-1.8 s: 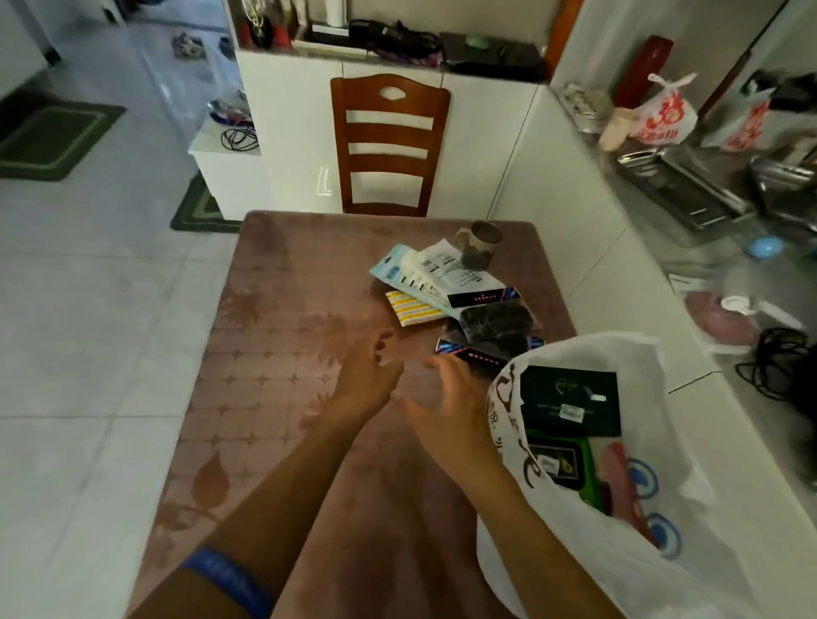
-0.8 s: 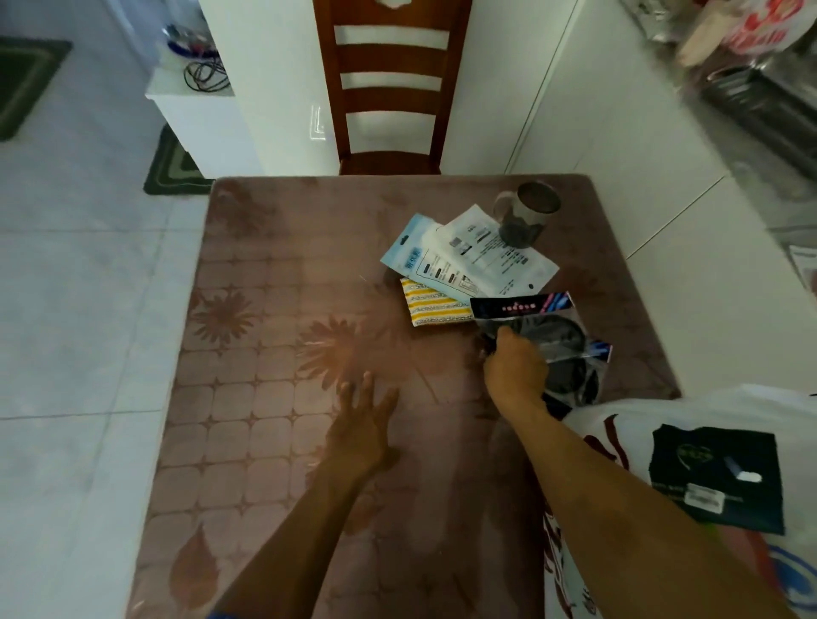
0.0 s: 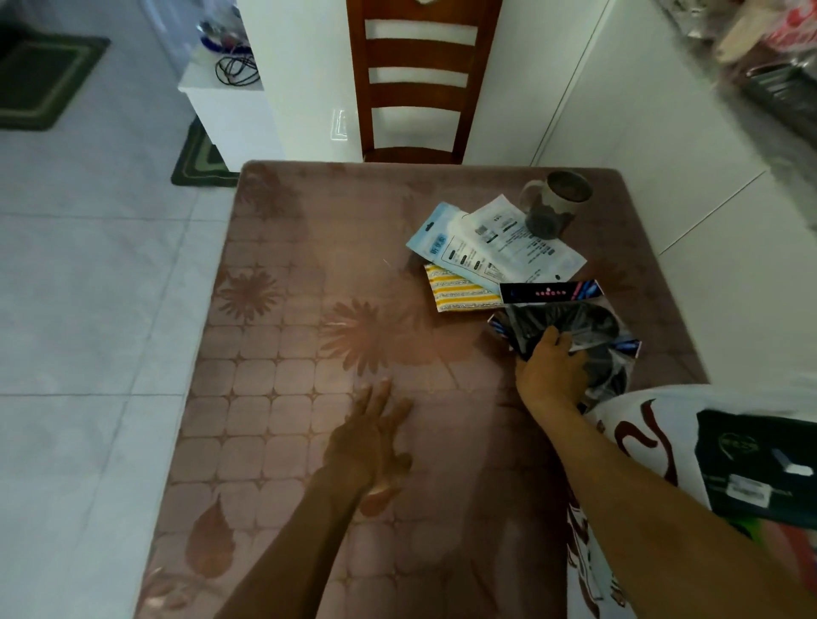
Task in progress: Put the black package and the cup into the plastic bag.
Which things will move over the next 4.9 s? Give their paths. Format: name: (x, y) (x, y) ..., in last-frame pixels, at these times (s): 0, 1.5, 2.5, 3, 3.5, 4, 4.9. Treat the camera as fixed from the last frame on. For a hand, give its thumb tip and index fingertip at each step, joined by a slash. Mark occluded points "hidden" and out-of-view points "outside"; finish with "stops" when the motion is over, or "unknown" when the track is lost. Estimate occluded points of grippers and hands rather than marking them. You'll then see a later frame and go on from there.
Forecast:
black plastic packages: (571, 332) (731, 584) outside outside stops
yellow striped sponge: (460, 291) (460, 291) (460, 291) (460, 291) (460, 291) (405, 278) (353, 266)
light blue packet: (449, 246) (449, 246) (449, 246) (449, 246) (449, 246) (449, 246) (385, 272)
white printed packet: (520, 245) (520, 245) (520, 245) (520, 245) (520, 245) (523, 247) (441, 340)
left hand: (410, 451)/(410, 387) outside outside (616, 561)/(641, 508) (436, 355)/(415, 285) (418, 286)/(372, 281) (423, 300)/(389, 285)
right hand: (518, 358)/(554, 332) outside/(792, 550) outside outside/(795, 460) (484, 295)/(502, 228) (485, 311)/(497, 250) (417, 319)/(416, 329)

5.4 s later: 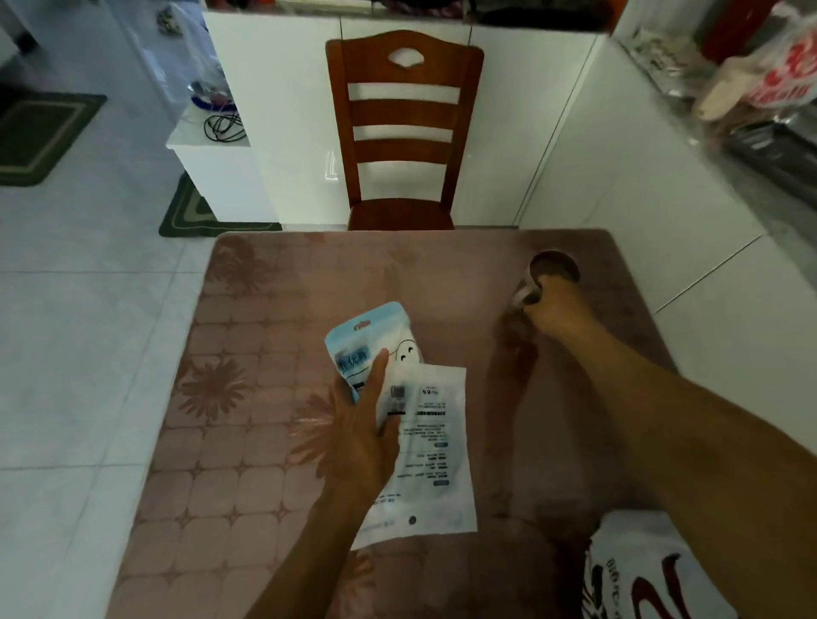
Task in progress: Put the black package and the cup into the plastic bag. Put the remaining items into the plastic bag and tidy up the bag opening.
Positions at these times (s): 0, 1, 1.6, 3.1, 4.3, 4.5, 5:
grey cup with handle: (549, 276) hidden outside hidden hidden hidden outside
light blue packet: (374, 346) (530, 611) hidden outside outside stops
white printed packet: (421, 449) outside hidden hidden hidden hidden hidden
white plastic shopping bag: (645, 568) (645, 568) (645, 568) (645, 568) (645, 568) (645, 568) outside
left hand: (400, 417)/(383, 361) outside unknown

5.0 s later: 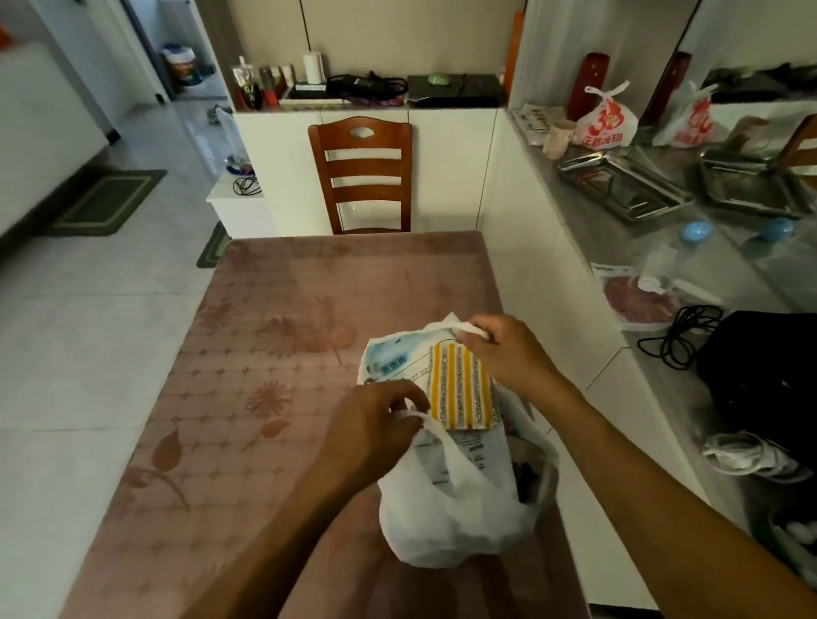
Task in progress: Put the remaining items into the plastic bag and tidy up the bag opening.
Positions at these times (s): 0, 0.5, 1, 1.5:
white plastic shopping bag: (457, 466) (367, 420) (332, 354) (345, 359)
left hand: (409, 409)/(422, 400) (240, 325)/(261, 330) (203, 283)/(220, 278) (222, 285)/(226, 268)
right hand: (458, 331)/(465, 348) (436, 292)/(433, 309) (401, 278)/(392, 290) (417, 274)/(415, 275)

